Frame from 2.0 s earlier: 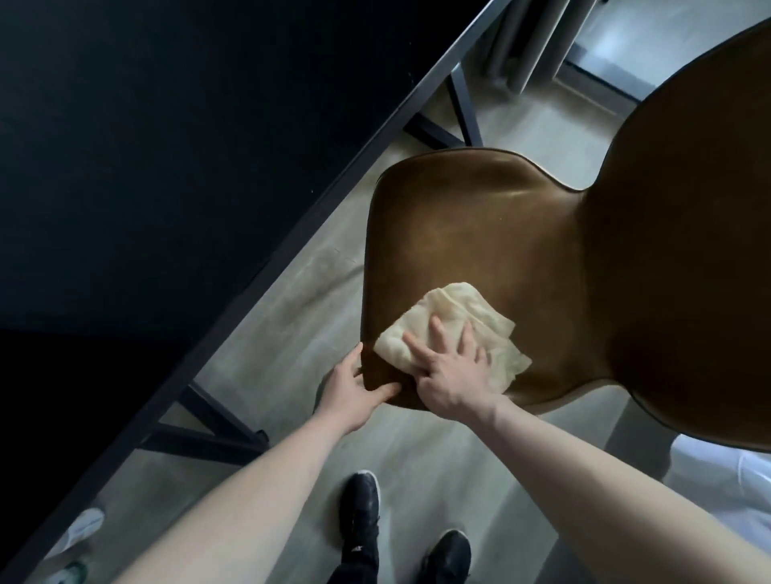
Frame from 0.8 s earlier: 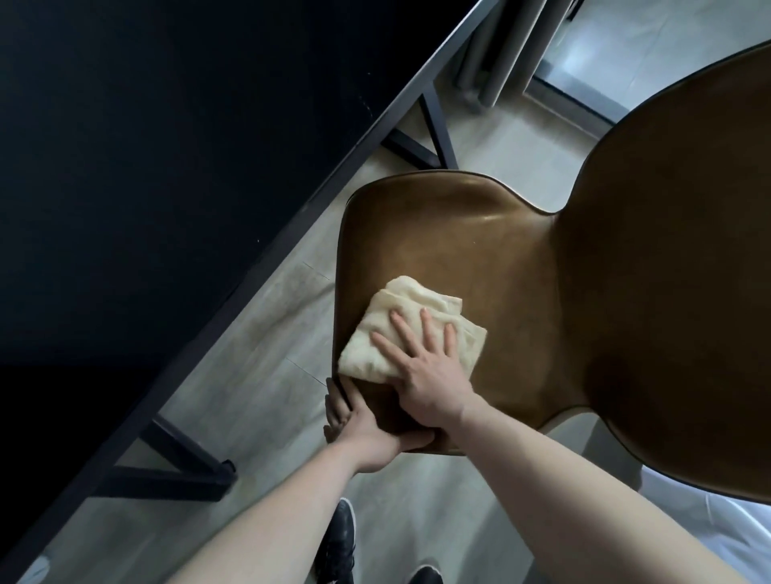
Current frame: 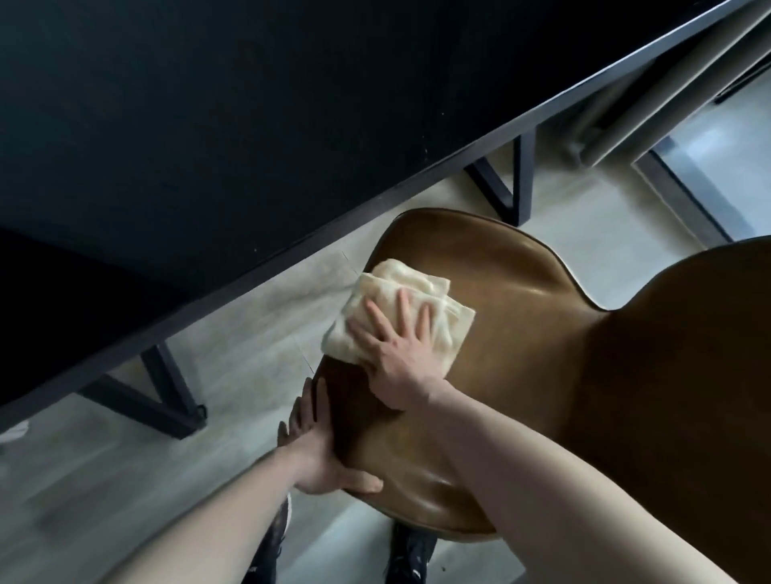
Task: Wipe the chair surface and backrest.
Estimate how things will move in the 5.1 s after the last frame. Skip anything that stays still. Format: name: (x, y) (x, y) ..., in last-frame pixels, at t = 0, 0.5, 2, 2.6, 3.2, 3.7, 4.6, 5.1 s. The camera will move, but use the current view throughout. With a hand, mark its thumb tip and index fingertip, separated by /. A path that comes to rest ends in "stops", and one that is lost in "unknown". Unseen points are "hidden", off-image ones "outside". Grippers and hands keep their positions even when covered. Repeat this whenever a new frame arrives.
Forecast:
cream folded cleaning cloth: (400, 319) (539, 320) (559, 287) (349, 338) (496, 446) (528, 367) (522, 418) (512, 408)
left hand: (383, 489)/(316, 373) (388, 490)/(321, 374) (389, 487)/(318, 373) (378, 476)/(290, 421) (382, 479)/(302, 411) (384, 472)/(332, 397) stops
right hand: (367, 358)/(347, 316) (513, 360)/(501, 321) (544, 318)/(535, 299) (332, 381)/(304, 360) (465, 507)/(453, 458) (459, 382)/(492, 334) (450, 462)/(469, 398) (448, 423)/(468, 372)

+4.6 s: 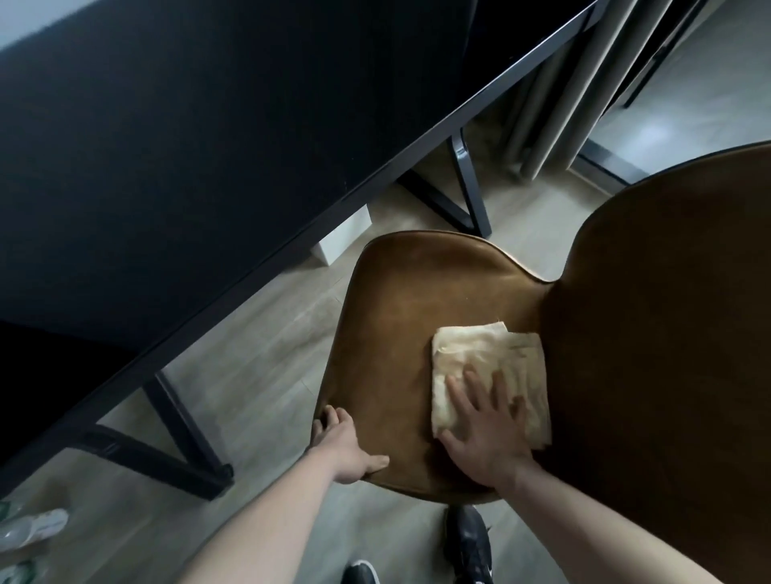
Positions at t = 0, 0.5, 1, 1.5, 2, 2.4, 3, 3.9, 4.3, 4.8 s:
cream folded cleaning cloth: (490, 379) (482, 374) (456, 333) (432, 364) (428, 341) (414, 300) (435, 379) (471, 398) (412, 308) (388, 363)
right hand: (436, 429)/(446, 376) (431, 400)/(441, 355) (422, 393)/(408, 344) (413, 397)/(420, 329) (407, 398)/(414, 341) (379, 341)/(393, 290) (443, 438)/(414, 392) (455, 451)/(441, 401) (395, 351)/(382, 315) (389, 416)/(356, 387)

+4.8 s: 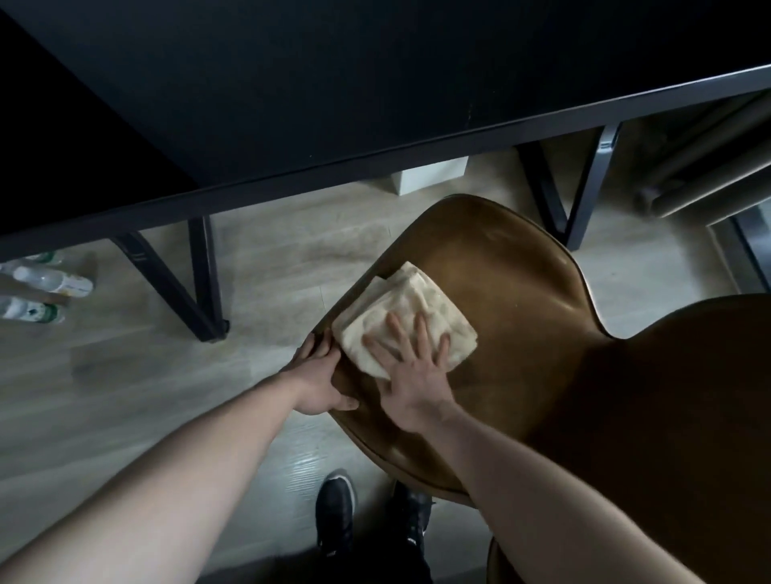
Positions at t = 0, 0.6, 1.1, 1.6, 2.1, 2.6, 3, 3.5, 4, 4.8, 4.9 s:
cream folded cleaning cloth: (405, 325) (538, 332) (538, 328) (419, 394) (397, 494) outside hidden hidden outside outside outside
left hand: (359, 403)/(340, 332) (356, 399)/(336, 335) (359, 399)/(339, 334) (359, 395)/(333, 334) (260, 511)/(248, 470) outside outside outside outside outside outside
right hand: (379, 372)/(364, 329) (494, 362)/(516, 317) (495, 361)/(507, 318) (390, 428)/(387, 390) (400, 497)/(399, 460) outside unknown

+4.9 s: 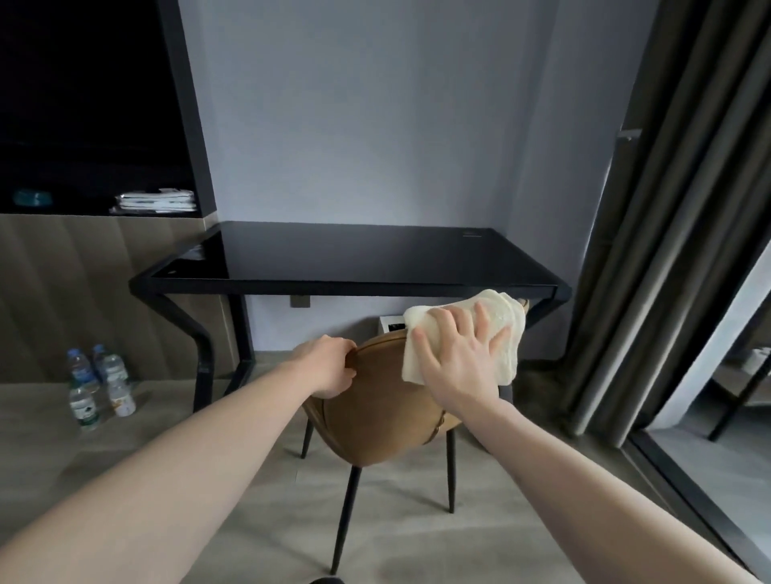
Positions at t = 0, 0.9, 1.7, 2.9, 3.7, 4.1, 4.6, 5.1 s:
cream folded cleaning cloth: (465, 337) (481, 321) (502, 309) (505, 313) (515, 317) (489, 341) (489, 349) (485, 353)
left hand: (359, 365)/(362, 351) (414, 355)/(405, 346) (412, 354)/(396, 349) (402, 365)/(402, 341) (400, 363)/(400, 343) (399, 365)/(402, 344) (409, 314)/(399, 347) (402, 312)/(384, 344)
right hand: (423, 327)/(428, 316) (462, 311)/(461, 313) (508, 289)/(495, 292) (513, 299)/(510, 297) (516, 297)/(507, 287) (496, 315)/(495, 317) (504, 317)/(484, 337) (505, 326)/(482, 331)

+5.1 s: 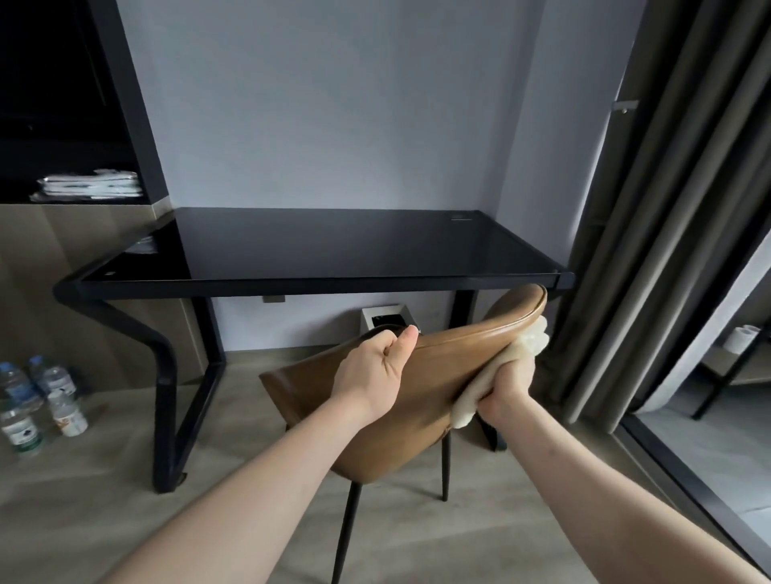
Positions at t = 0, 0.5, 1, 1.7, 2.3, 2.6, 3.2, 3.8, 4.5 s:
cream folded cleaning cloth: (502, 364) (455, 394) (503, 359) (498, 356) (497, 373) (456, 399) (483, 387) (409, 416) (470, 400)
left hand: (409, 325)/(386, 365) (393, 328)/(395, 362) (404, 322)/(383, 363) (407, 324)/(406, 355) (404, 322)/(380, 359) stops
right hand: (527, 332)/(496, 336) (485, 350)/(463, 358) (526, 322)/(494, 325) (513, 348)/(529, 338) (516, 342)/(495, 343) (470, 372)/(473, 373) (505, 337)/(482, 348) (427, 390)/(420, 398) (493, 355)/(467, 359)

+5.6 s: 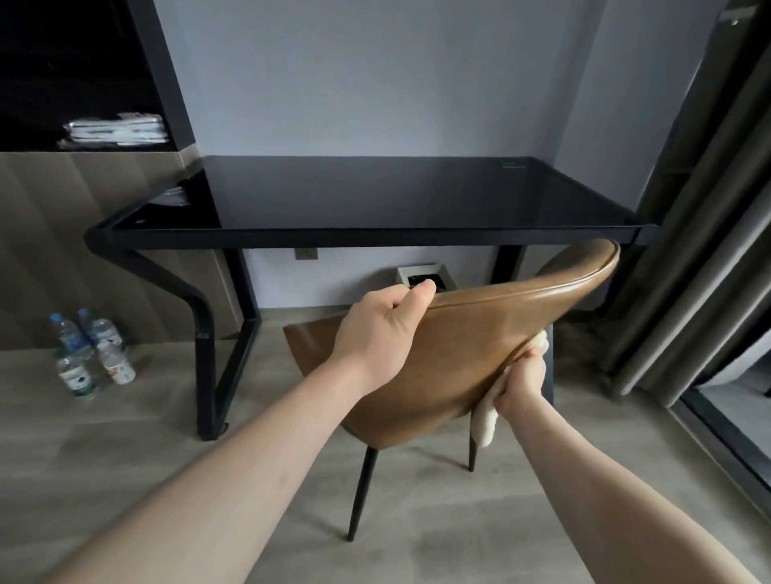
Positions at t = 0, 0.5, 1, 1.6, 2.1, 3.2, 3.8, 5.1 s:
cream folded cleaning cloth: (504, 385) (443, 410) (485, 403) (429, 420) (474, 407) (397, 450) (382, 454) (364, 449)
left hand: (428, 278)/(395, 323) (425, 277)/(399, 325) (428, 277)/(400, 331) (425, 276)/(399, 329) (427, 276)/(409, 335) (425, 279)/(398, 326) (424, 278)/(398, 334) (407, 265)/(371, 303)
right hand: (542, 340)/(508, 338) (469, 381)/(461, 380) (521, 368)/(498, 383) (469, 394)/(455, 398) (507, 366)/(487, 362) (431, 424)/(419, 422) (424, 428)/(404, 440) (393, 442)/(382, 430)

